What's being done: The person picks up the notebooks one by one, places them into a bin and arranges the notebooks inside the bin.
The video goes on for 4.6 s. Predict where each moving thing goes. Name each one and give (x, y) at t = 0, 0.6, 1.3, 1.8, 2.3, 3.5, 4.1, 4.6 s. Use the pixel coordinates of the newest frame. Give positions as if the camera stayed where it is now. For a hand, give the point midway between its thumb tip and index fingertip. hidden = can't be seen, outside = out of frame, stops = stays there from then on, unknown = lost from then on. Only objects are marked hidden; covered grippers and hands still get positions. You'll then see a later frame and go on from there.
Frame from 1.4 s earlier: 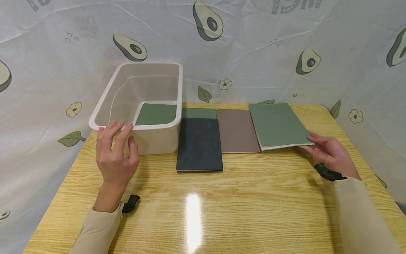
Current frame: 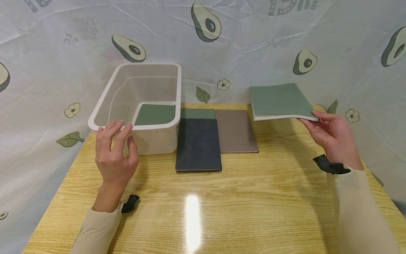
green notebook: (280, 102) (283, 84) (285, 66) (287, 51) (290, 39) (292, 32) (290, 30) (288, 29)
right hand: (308, 109) (314, 92) (320, 75) (328, 62) (335, 48) (338, 40) (333, 38) (332, 37)

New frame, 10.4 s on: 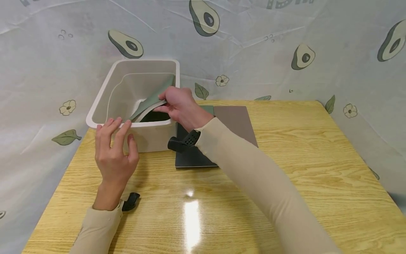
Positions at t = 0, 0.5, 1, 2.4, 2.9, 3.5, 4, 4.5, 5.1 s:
right hand: (159, 94) (154, 93) (158, 91) (154, 92) (158, 87) (171, 97) (182, 101) (200, 103) (225, 106)

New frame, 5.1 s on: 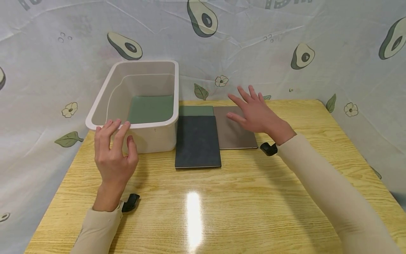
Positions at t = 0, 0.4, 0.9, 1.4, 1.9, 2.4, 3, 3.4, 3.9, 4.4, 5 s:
right hand: (224, 106) (234, 105) (253, 95) (280, 90) (278, 95) (272, 108) (272, 112) (271, 113) (261, 118) (245, 129) (245, 129)

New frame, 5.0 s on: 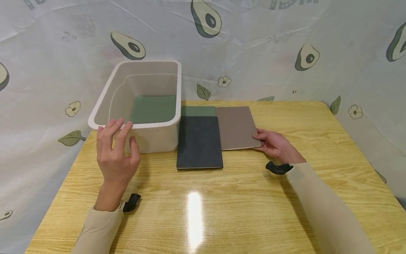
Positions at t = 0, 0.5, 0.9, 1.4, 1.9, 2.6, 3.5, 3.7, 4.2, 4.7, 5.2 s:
brown notebook: (238, 128) (237, 128) (238, 129) (237, 128) (237, 129) (239, 126) (246, 103) (247, 97) (250, 87) (252, 78) (252, 71)
right hand: (248, 131) (248, 132) (249, 132) (248, 132) (249, 132) (252, 131) (260, 106) (264, 102) (265, 93) (268, 83) (271, 77)

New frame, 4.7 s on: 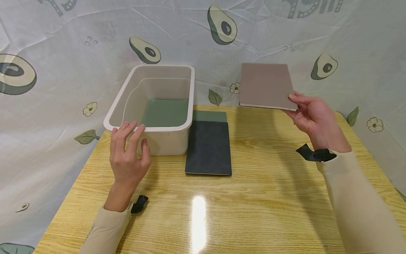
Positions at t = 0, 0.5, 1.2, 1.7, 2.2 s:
brown notebook: (266, 86) (267, 79) (267, 73) (265, 72) hidden
right hand: (283, 91) (286, 85) (286, 79) (283, 78) unknown

